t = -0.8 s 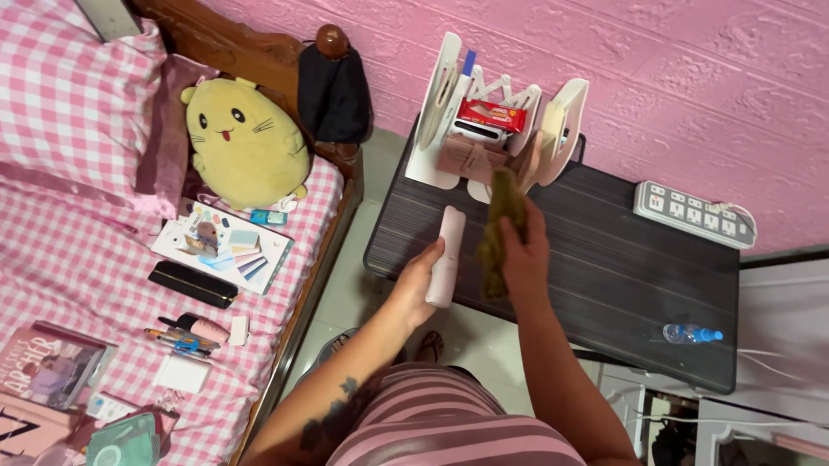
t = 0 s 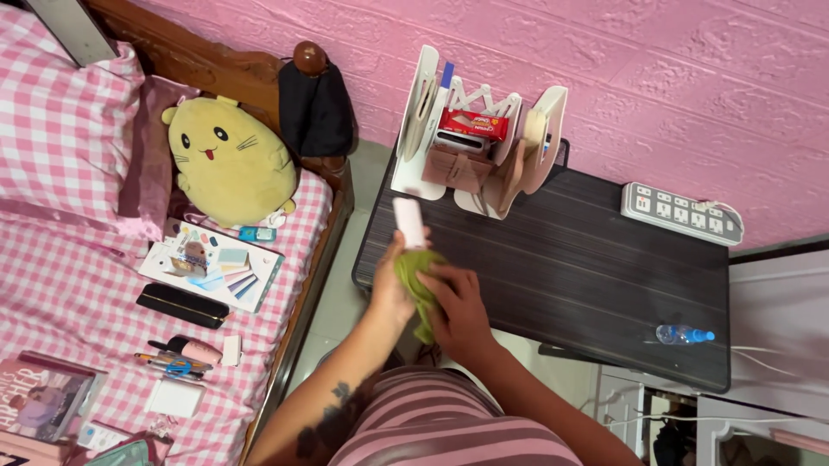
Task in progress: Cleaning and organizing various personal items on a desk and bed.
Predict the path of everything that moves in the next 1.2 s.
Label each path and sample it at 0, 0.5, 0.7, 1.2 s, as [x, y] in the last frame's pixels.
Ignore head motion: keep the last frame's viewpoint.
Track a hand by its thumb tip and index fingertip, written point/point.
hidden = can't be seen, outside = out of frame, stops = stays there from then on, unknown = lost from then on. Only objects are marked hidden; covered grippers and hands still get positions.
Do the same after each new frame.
slim pale pink case: [413, 239] [437, 250] [449, 237] [523, 274]
olive green cloth: [420, 285] [458, 266] [470, 288] [492, 265]
left hand: [400, 238]/[419, 233] [430, 240]/[434, 223] [452, 252]/[439, 221] [508, 289]/[519, 251]
right hand: [433, 297]/[426, 269] [462, 279]/[462, 254] [470, 266]/[469, 250] [537, 269]/[532, 265]

